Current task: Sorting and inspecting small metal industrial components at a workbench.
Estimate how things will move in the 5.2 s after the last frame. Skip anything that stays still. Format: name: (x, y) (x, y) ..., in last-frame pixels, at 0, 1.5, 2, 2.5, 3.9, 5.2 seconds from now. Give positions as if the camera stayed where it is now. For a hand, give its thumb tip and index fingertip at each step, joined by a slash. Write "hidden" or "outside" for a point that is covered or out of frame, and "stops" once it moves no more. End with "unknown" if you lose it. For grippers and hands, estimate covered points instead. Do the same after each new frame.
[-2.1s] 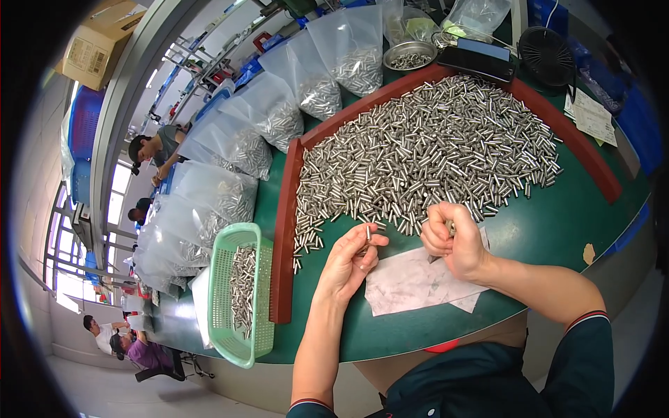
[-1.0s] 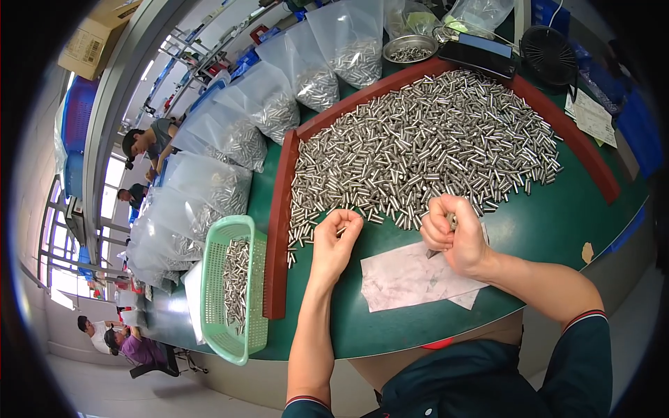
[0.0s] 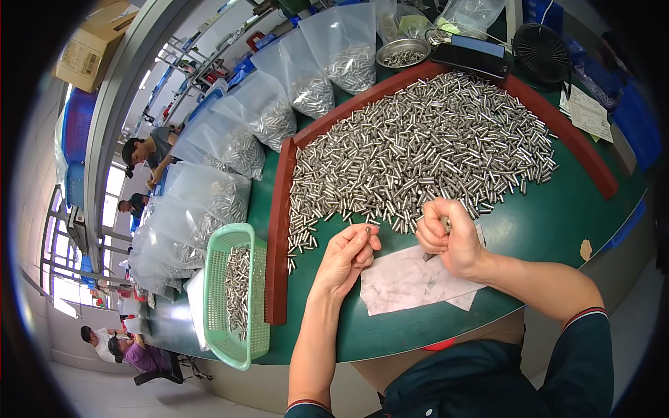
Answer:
small metal hand tool: (446, 225) (436, 234) (436, 234) hidden (445, 228) (443, 227)
steel pin: (368, 230) (405, 261) (406, 261) (406, 261) (363, 237) hidden
left hand: (361, 231)/(372, 231) (398, 266)/(393, 267) (399, 266)/(393, 267) (399, 266)/(393, 267) (355, 235)/(369, 229) (374, 236)/(371, 233)
right hand: (433, 204)/(442, 233) (425, 209)/(432, 242) (425, 209)/(432, 241) unknown

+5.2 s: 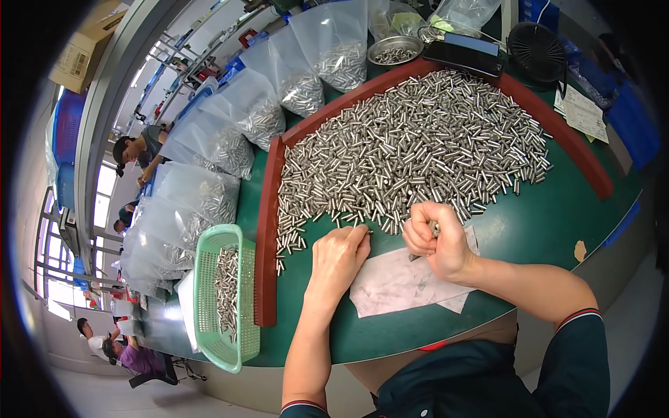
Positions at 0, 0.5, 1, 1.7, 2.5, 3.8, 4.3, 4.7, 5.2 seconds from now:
handful of steel pins: hidden (336, 246) (336, 244) (349, 251) hidden hidden (350, 253) (344, 253) hidden
steel pin: (369, 232) (357, 229) (357, 228) (351, 234) hidden hidden hidden hidden hidden
steel pin: hidden hidden hidden hidden (342, 217) (358, 238) (355, 238) (348, 237) hidden
left hand: (363, 237)/(360, 234) (356, 234)/(356, 226) (355, 233)/(357, 226) (341, 234)/(357, 232) (339, 225)/(340, 215) (350, 234)/(361, 233) (349, 232)/(360, 236) (340, 233)/(349, 234) (203, 266)/(192, 263)

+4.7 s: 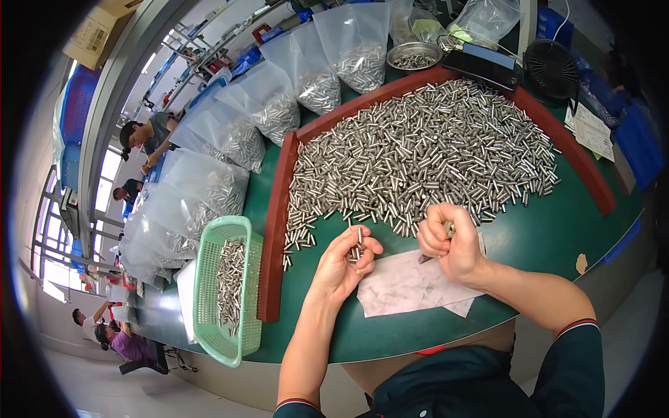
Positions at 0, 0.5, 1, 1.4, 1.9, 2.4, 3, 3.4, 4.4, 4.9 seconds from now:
small metal hand tool: (448, 229) (447, 230) (449, 230) (449, 229) (449, 228) (450, 231) (440, 235) (438, 238) (440, 241) (440, 243)
pair of steel pins: hidden hidden hidden (348, 224) (356, 223) (370, 233) (398, 266) (397, 266) (392, 267) (390, 257)
left hand: (352, 231)/(361, 233) (209, 255)/(198, 251) (350, 229)/(341, 217) (344, 231)/(342, 225) (356, 226)/(354, 221) (370, 238)/(367, 233) (395, 270)/(392, 266) (395, 270)/(391, 267) (396, 268)/(393, 264) (391, 262)/(387, 257)

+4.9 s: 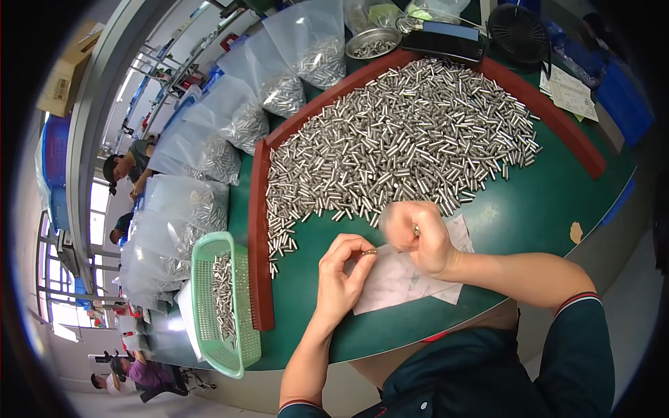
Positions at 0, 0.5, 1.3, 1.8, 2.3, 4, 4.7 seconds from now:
pair of steel pins: (369, 252) (360, 245) (354, 240) (351, 240) (331, 243) hidden hidden
steel pin: hidden hidden hidden hidden hidden (338, 231) (346, 246)
left hand: (371, 257)/(366, 252) (361, 248)/(360, 244) (345, 240)/(362, 232) (339, 239)/(360, 232) (313, 231)/(331, 238) (335, 235)/(340, 229) (343, 251)/(344, 245)

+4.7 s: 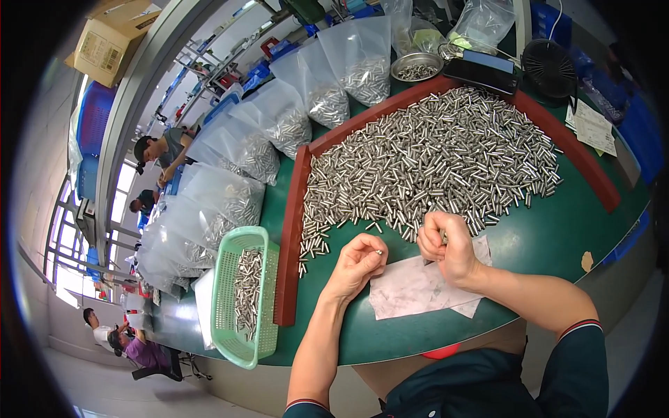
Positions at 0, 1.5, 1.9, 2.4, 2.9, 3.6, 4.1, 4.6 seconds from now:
steel pin: (379, 252) hidden (412, 272) (411, 271) (385, 251) (386, 251) (388, 252) (379, 244)

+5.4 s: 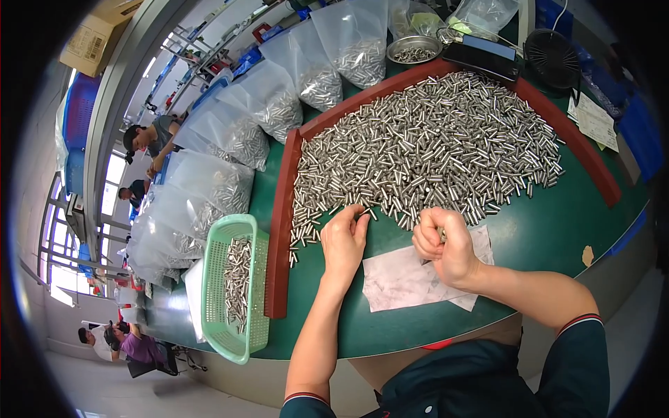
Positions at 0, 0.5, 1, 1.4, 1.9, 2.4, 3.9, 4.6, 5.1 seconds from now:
steel pin: (365, 211) (369, 229) (368, 227) (379, 236) (407, 263) (406, 264) (366, 235) hidden hidden
steel pin: (373, 215) (373, 215) (373, 215) (373, 215) (373, 215) (373, 215) (373, 215) (373, 222) (409, 260)
left hand: (361, 219)/(357, 215) (362, 231)/(368, 227) (360, 227)/(369, 226) (371, 237)/(379, 239) (404, 269)/(392, 267) (402, 270)/(392, 269) (354, 229)/(368, 239) (367, 225)/(364, 219) (400, 267)/(394, 267)

